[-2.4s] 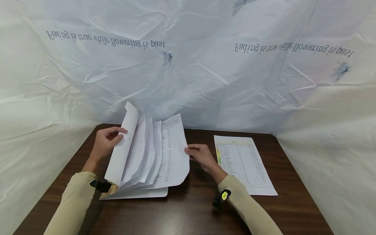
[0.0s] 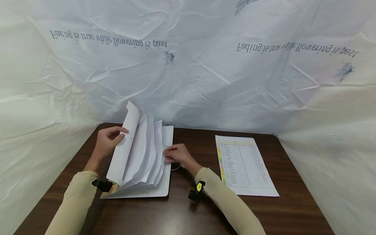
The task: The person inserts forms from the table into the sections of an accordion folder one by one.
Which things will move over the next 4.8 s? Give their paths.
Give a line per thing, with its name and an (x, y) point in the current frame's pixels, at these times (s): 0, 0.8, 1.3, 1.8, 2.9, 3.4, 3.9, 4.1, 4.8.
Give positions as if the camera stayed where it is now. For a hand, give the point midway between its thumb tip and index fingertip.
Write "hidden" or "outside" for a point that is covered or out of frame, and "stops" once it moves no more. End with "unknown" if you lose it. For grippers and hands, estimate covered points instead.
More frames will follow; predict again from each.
right hand: (163, 153) (193, 143) (224, 144) (247, 150) (264, 160) (265, 163) (266, 164) (267, 164) (267, 161)

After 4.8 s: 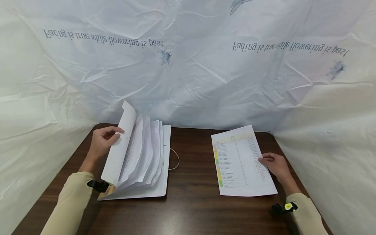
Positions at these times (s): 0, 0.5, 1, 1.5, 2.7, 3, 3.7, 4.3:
printed form with yellow and green highlights: (241, 161) (238, 156) (228, 154) (215, 154) (193, 151) (190, 151) (187, 150) (186, 150)
right hand: (263, 159) (260, 153) (250, 149) (237, 149) (215, 144) (212, 144) (207, 142) (205, 142)

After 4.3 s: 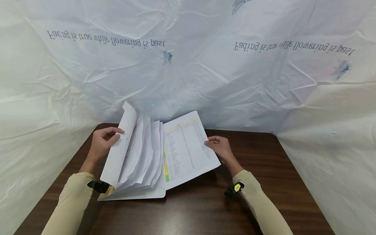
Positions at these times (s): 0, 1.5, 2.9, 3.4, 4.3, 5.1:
printed form with yellow and green highlights: (187, 150) (185, 152) (186, 150) (185, 151) (181, 152) (174, 153)
right hand: (207, 142) (205, 144) (205, 141) (204, 141) (200, 142) (196, 147)

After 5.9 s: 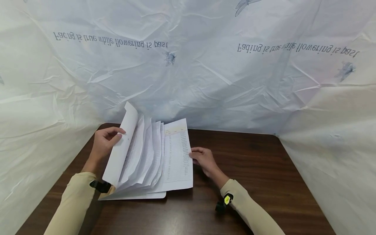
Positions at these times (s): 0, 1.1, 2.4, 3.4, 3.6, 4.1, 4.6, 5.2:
left hand: (121, 134) (122, 135) (123, 136) (125, 135) (126, 134) (132, 135) (135, 136) (144, 141)
right hand: (190, 153) (174, 155) (165, 158) (165, 158) (166, 157) (172, 158) (169, 169) unknown

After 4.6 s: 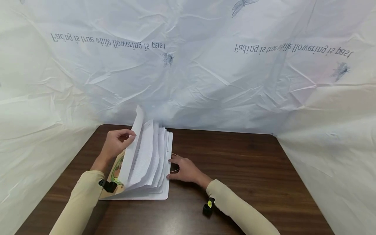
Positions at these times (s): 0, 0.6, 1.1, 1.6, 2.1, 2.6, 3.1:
left hand: (133, 137) (143, 142) (152, 147) (157, 151) (162, 154) (165, 158) (164, 166)

